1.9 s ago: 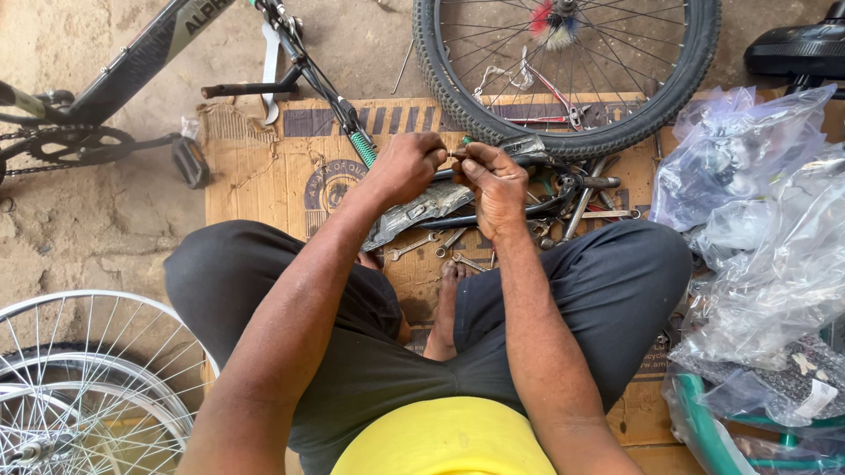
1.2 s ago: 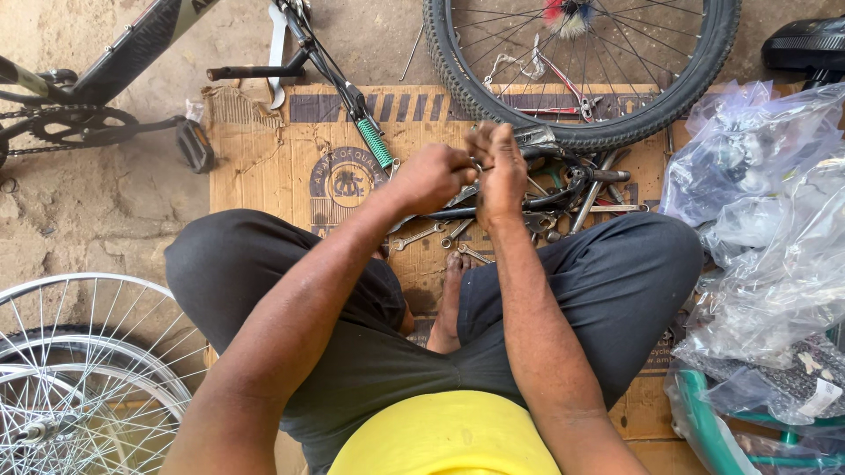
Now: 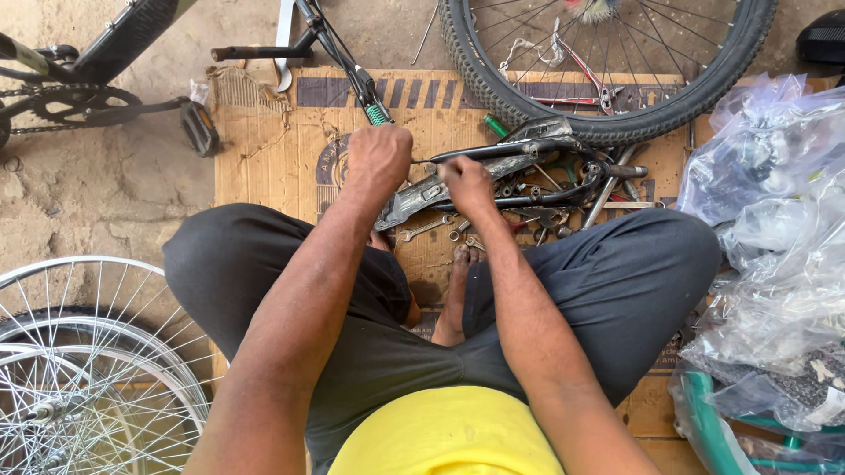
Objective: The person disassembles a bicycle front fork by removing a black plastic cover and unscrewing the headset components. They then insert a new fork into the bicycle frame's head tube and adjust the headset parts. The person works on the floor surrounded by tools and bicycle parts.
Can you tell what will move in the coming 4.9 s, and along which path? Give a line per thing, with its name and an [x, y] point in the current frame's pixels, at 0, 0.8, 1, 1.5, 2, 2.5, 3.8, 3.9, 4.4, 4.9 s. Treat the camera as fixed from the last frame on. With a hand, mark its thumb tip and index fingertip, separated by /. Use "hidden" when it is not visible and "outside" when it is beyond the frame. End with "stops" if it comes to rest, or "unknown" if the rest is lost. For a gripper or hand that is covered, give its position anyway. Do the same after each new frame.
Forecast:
black plastic mudguard: [473, 177] [463, 174] [466, 170] [435, 119] [526, 67] [588, 88] [558, 98] [555, 98] [547, 103] [494, 130]
left hand: [392, 145]/[390, 154] [429, 116]/[416, 103] [434, 105]/[420, 100] [424, 56]/[409, 50] [477, 126]/[450, 78] [489, 165]/[473, 110] [497, 176]/[472, 84] [496, 177]/[473, 89] [486, 177]/[467, 90] [484, 156]/[478, 116]
right hand: [441, 167]/[445, 166] [442, 196]/[440, 196] [435, 206]/[431, 201] [434, 143]/[435, 144] [611, 43]/[589, 23] [606, 50]/[611, 34] [595, 49]/[565, 37] [599, 51]/[554, 40] [590, 54]/[549, 41] [505, 76]/[501, 69]

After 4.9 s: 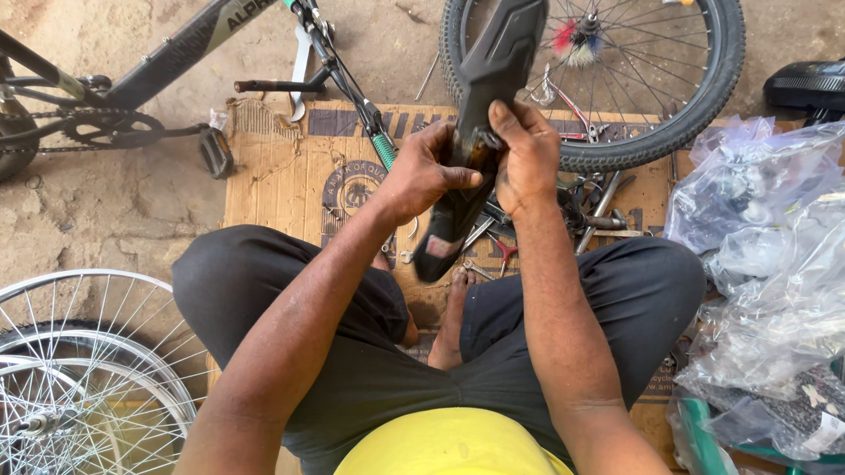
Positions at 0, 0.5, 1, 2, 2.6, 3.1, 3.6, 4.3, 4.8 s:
black plastic mudguard: [478, 139] [472, 149] [460, 138] [465, 96] [391, 97] [300, 89] [319, 168] [284, 202] [284, 202]
black bicycle fork: [499, 214] [499, 214] [499, 214] [499, 214] [499, 214] [499, 214] [499, 214] [477, 140] [503, 95]
left hand: [479, 179]/[474, 143] [472, 180]/[471, 153] [468, 161]/[467, 131] [464, 48]/[460, 66] [354, 60]/[324, 21] [302, 57]/[290, 53] [300, 154]/[299, 140] [382, 160]/[380, 152] [410, 183]/[402, 157]
right hand: [499, 107]/[495, 101] [493, 109]/[494, 113] [503, 104]/[492, 119] [483, 58]/[474, 75] [438, 50]/[434, 62] [468, 60]/[464, 55] [481, 148]/[490, 133] [491, 117]/[504, 120] [603, 51]/[574, 74]

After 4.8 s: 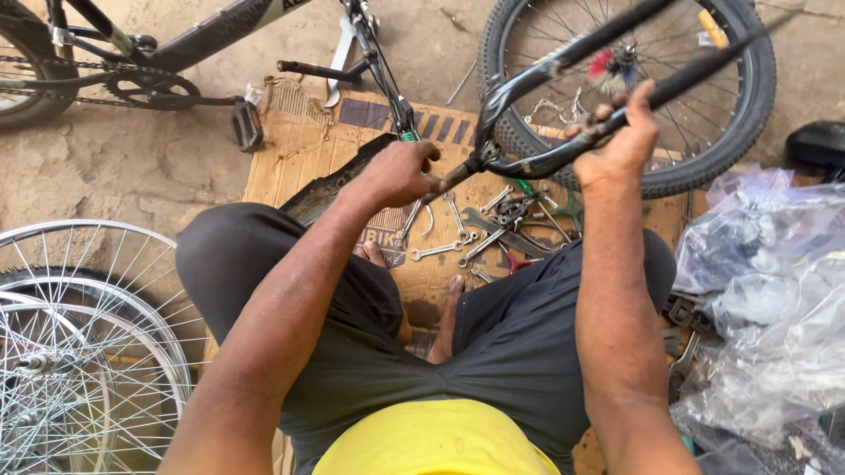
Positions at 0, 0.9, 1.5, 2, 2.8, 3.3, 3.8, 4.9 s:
black bicycle fork: [561, 112] [516, 113] [515, 106] [482, 97] [325, 138] [350, 126] [363, 148] [424, 189]
dark headset bearing race: hidden hidden hidden hidden hidden [549, 104] [580, 151] [657, 238]
left hand: [439, 186]/[434, 159] [180, 152]/[191, 156] [344, 220]/[336, 219] [322, 65]/[326, 67] [234, 42]/[277, 71] [187, 44]/[274, 52] [194, 53]/[291, 53] [339, 79]/[405, 109]
right hand: [655, 84]/[621, 102] [558, 87]/[573, 89] [546, 111]/[556, 106] [531, 77]/[520, 85] [354, 211]/[350, 188] [503, 197]/[505, 178] [531, 212]/[534, 165] [650, 278]/[592, 183]

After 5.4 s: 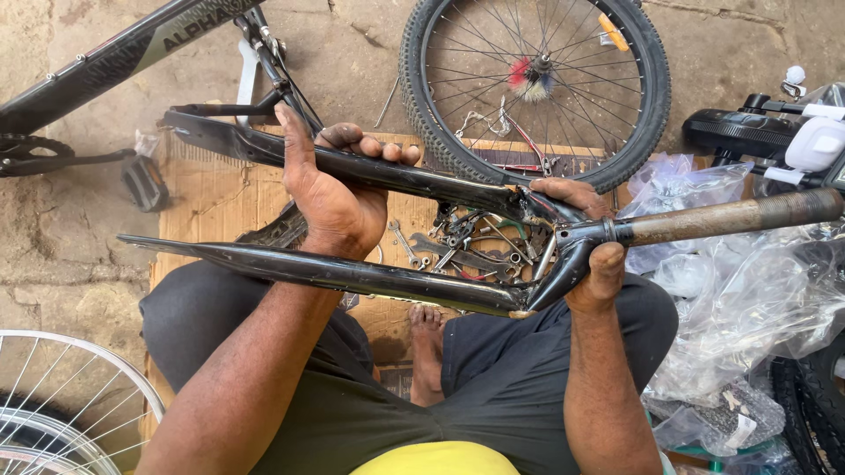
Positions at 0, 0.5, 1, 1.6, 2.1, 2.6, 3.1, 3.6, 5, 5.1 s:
black bicycle fork: [409, 231] [393, 220] [395, 216] [388, 194] [379, 187] [317, 128] [285, 137] [281, 132] [336, 151] [336, 153]
large dark flat spanner: [452, 255] [452, 255] [452, 255] hidden hidden hidden hidden [406, 216] [433, 222] [454, 256]
left hand: [268, 116]/[349, 137] [277, 113]/[345, 131] [297, 108]/[345, 133] [405, 129]/[404, 104] [375, 91]/[383, 109] [286, 43]/[303, 85] [254, 18]/[286, 46] [292, 14]/[306, 43] [381, 54]/[356, 100] [385, 54]/[360, 98]
right hand: [618, 257]/[552, 189] [614, 202]/[536, 166] [606, 198]/[529, 170] [563, 181]/[489, 175] [533, 172]/[466, 173] [432, 239]/[432, 228] [429, 248]/[428, 239] [407, 223]/[410, 210] [417, 219]/[416, 215] [416, 232]/[416, 225]

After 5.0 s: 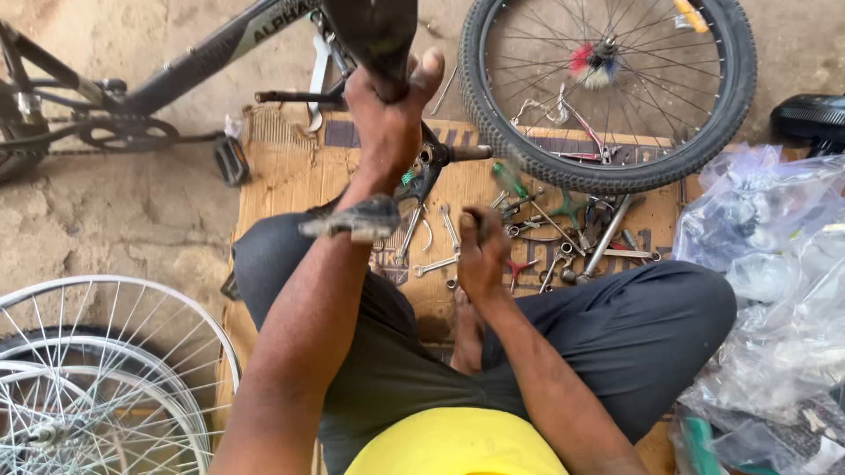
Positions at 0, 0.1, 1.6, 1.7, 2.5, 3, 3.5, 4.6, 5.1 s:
black bicycle fork: [389, 158] [390, 160] [430, 97] [418, 122] [398, 86] [403, 93] [378, 130] [371, 170] [413, 197]
large dark flat spanner: [483, 227] [502, 261] [486, 221] [504, 218] [456, 298] [513, 216] [471, 220] stops
left hand: [434, 67]/[410, 111] [438, 67]/[414, 109] [447, 95]/[422, 97] [416, 75]/[402, 83] [368, 57]/[381, 92] [370, 50]/[382, 90] [387, 67]/[392, 95] [274, 80]/[336, 90] [447, 106]/[432, 115]
right hand: [467, 223]/[467, 220] [465, 236]/[466, 229] [455, 240]/[454, 242] [470, 231]/[468, 236] [457, 252]/[456, 264] [480, 228]/[481, 237] [553, 197]/[545, 199] [517, 217]/[491, 216] [462, 235]/[455, 242]

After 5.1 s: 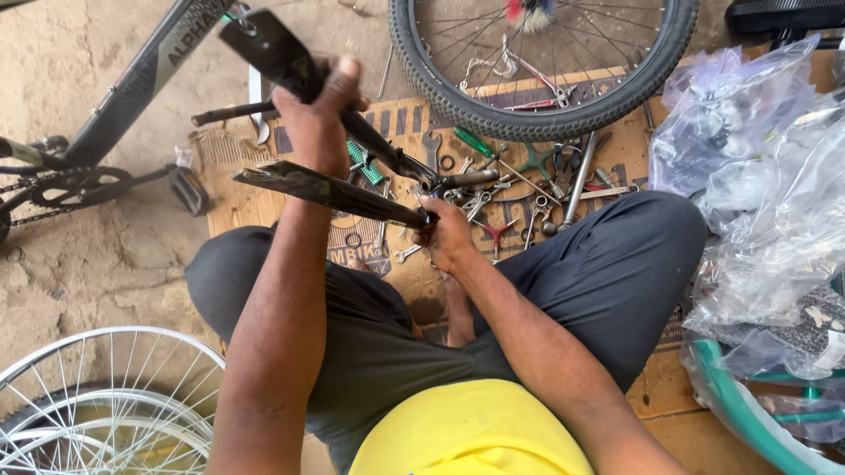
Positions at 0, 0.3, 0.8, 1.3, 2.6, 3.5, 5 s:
black bicycle fork: [359, 169] [346, 153] [286, 149] [282, 126] [230, 138] [230, 132] [245, 137]
metal headset ring: hidden hidden hidden hidden hidden [547, 71] [526, 91]
left hand: [354, 63]/[344, 77] [331, 55]/[333, 69] [101, 74]/[169, 72] [106, 61]/[187, 60] [52, 41]/[153, 43] [58, 24]/[156, 31] [93, 31]/[183, 42]
right hand: [426, 196]/[422, 205] [431, 182]/[422, 191] [496, 138]/[497, 135] [496, 148]/[494, 139] [475, 188]/[476, 188] [562, 76]/[553, 54] [531, 104]/[531, 78]

